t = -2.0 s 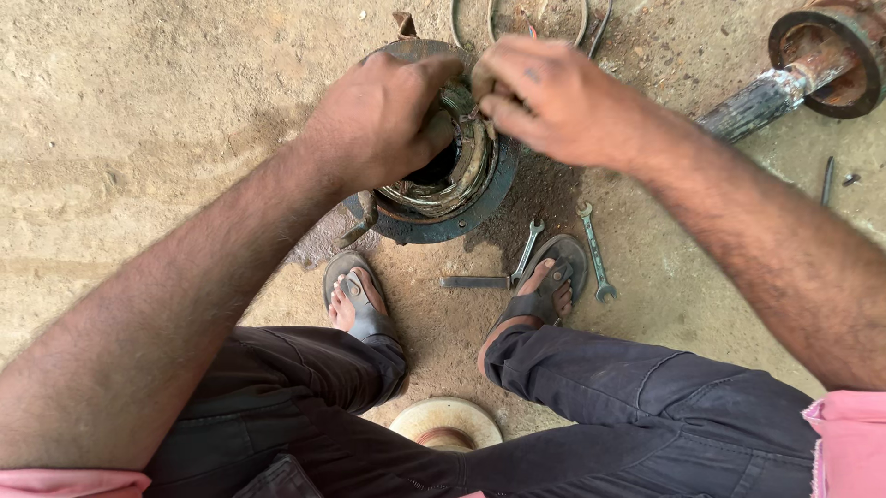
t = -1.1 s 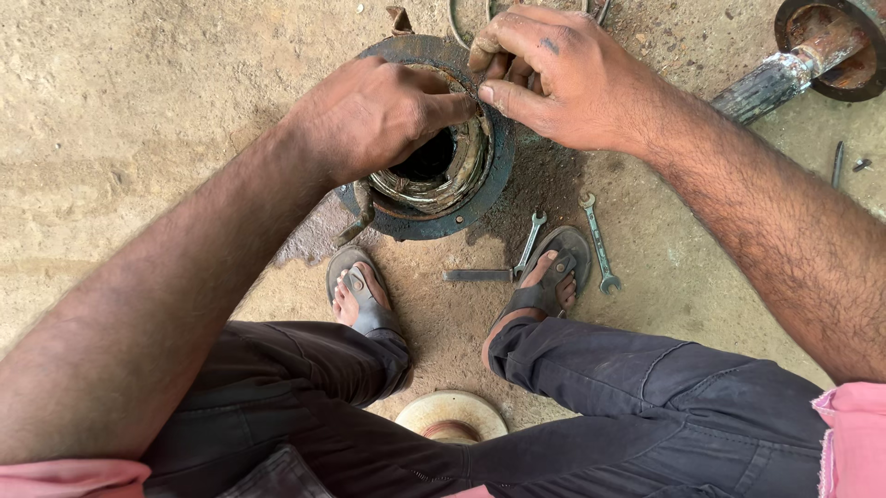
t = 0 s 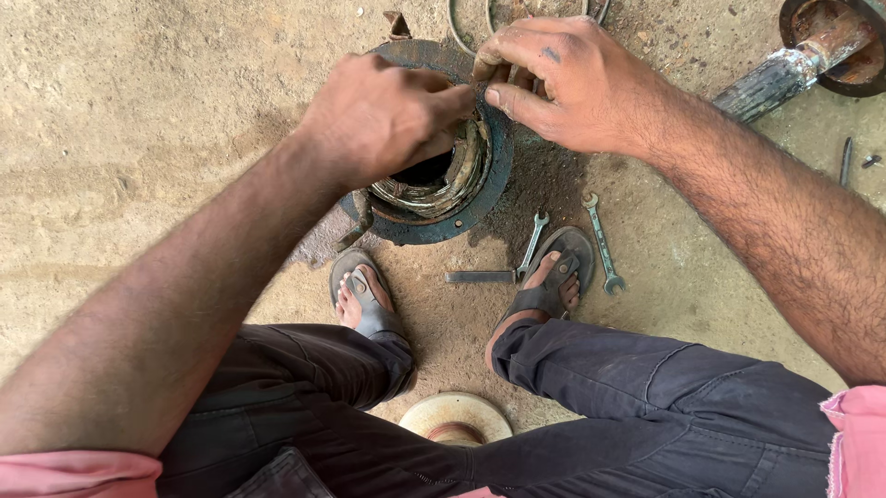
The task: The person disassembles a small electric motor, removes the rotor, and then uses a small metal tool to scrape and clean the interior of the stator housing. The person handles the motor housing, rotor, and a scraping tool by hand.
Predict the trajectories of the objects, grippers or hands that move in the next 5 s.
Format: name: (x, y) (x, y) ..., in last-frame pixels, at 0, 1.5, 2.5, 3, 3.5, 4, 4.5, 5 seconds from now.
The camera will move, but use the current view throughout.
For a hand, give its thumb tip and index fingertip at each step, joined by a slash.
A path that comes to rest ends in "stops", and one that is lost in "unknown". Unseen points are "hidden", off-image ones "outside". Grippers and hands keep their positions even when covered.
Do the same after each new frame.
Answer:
left hand: (457, 134)/(465, 99) (421, 99)/(462, 51) (425, 104)/(462, 50) (452, 137)/(477, 67) (466, 122)/(475, 62) (460, 111)/(474, 60) (451, 138)/(467, 53) (455, 136)/(468, 54)
right hand: (494, 98)/(490, 55) (484, 109)/(491, 103) (494, 111)/(500, 104) (497, 89)/(503, 70) (498, 87)/(501, 66) (494, 85)/(498, 64) (489, 88)/(492, 65) (489, 88)/(492, 60)

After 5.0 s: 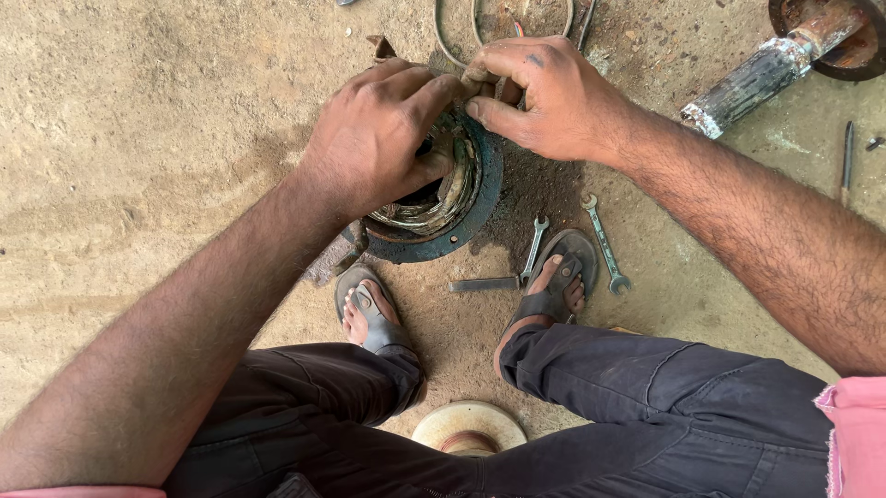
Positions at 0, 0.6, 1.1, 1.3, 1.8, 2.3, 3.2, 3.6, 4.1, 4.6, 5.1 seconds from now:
left hand: (444, 157)/(450, 78) (441, 118)/(446, 69) (436, 143)/(448, 69) (439, 146)/(449, 69) (440, 144)/(454, 78) (433, 127)/(443, 83) (438, 143)/(445, 78) (440, 136)/(446, 75) (426, 124)/(445, 77) (433, 140)/(443, 74) (433, 142)/(445, 81)
right hand: (474, 109)/(475, 81) (475, 112)/(479, 81) (473, 112)/(477, 81) (476, 111)/(478, 80) (477, 110)/(474, 77) (476, 110)/(474, 84) (474, 108)/(477, 74) (478, 106)/(482, 67) (468, 101)/(475, 45) (468, 102)/(468, 72) (467, 104)/(472, 71)

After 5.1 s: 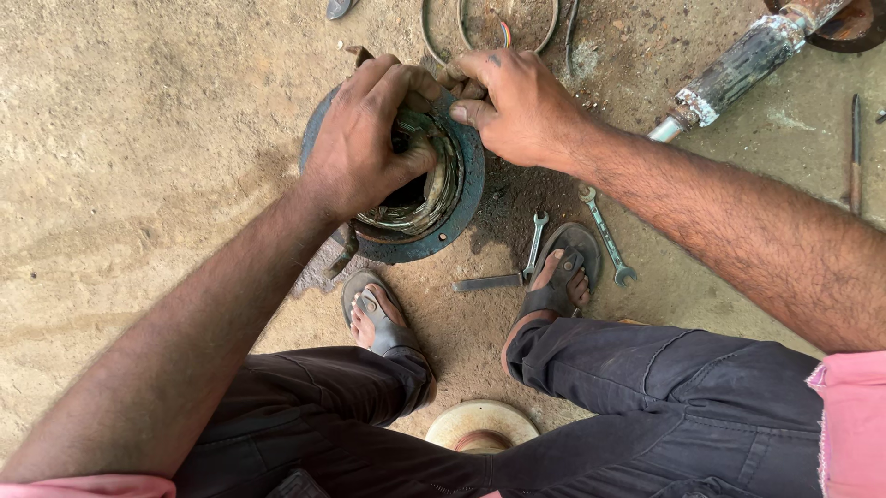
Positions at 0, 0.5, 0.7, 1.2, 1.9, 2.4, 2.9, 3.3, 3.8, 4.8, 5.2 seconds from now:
left hand: (421, 151)/(427, 92) (415, 146)/(425, 91) (419, 148)/(426, 89) (421, 144)/(427, 90) (406, 147)/(418, 101) (421, 147)/(421, 96) (415, 140)/(421, 97) (417, 148)/(422, 100) (409, 132)/(419, 100) (425, 141)/(423, 115) (422, 130)/(422, 115)

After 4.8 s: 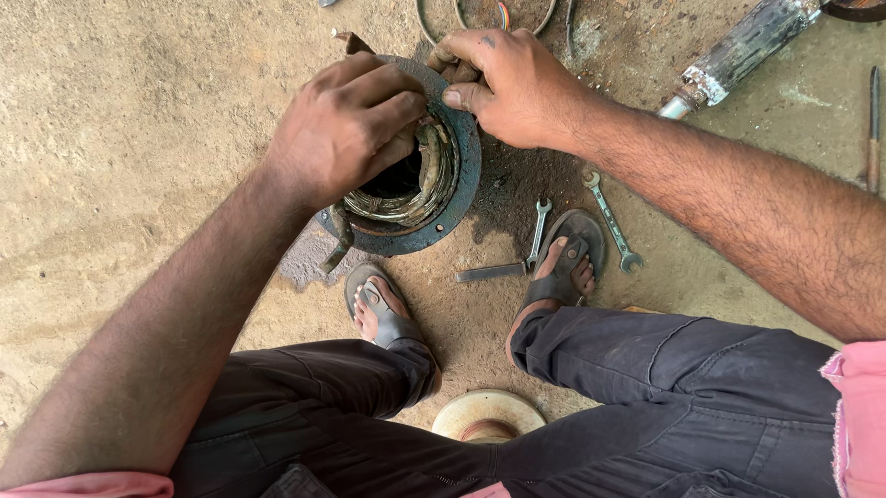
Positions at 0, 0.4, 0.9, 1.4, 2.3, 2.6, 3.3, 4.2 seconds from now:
left hand: (421, 128)/(417, 101) (417, 117)/(417, 101) (413, 130)/(414, 97) (413, 135)/(408, 100) (397, 115)/(400, 110) (408, 122)/(405, 104) (396, 114)/(402, 108) (399, 123)/(426, 129)

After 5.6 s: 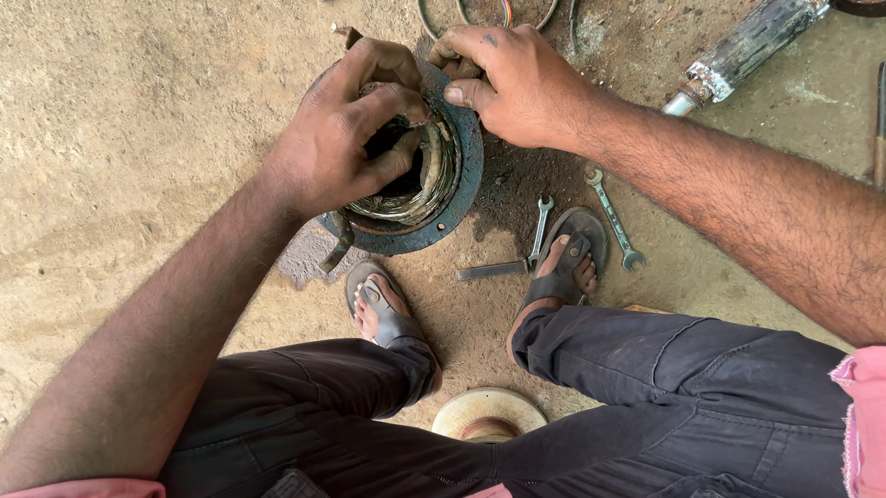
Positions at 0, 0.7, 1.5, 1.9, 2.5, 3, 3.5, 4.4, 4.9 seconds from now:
round blue-grey motor stator housing with windings: (392, 154) (390, 152) (388, 149) (383, 152) (384, 148) (394, 111) (399, 114) stops
left hand: (413, 144)/(415, 115) (416, 127)/(413, 108) (375, 102)/(374, 113) (395, 122)/(385, 132) (399, 109)/(390, 116) (377, 82)/(366, 72) (350, 61)/(332, 2) (352, 62)/(337, 24) (331, 40)/(337, 30)
right hand: (447, 91)/(442, 61) (446, 91)/(441, 61) (444, 89)/(440, 64) (436, 92)/(434, 51) (441, 88)/(436, 47) (449, 48)/(449, 20) (479, 97)/(476, 64) (472, 54)/(484, 56) outside

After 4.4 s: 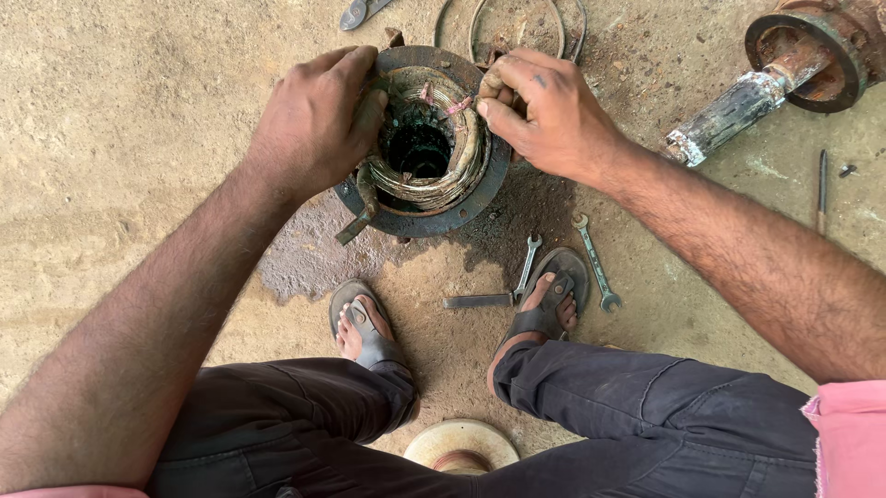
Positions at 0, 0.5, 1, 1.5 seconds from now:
left hand: (380, 94)/(369, 58) (364, 72)/(368, 63) (341, 79)/(336, 79) (378, 70)/(374, 58)
right hand: (488, 101)/(498, 104) (546, 23)/(552, 22) (565, 55)/(603, 54) (558, 73)/(597, 56)

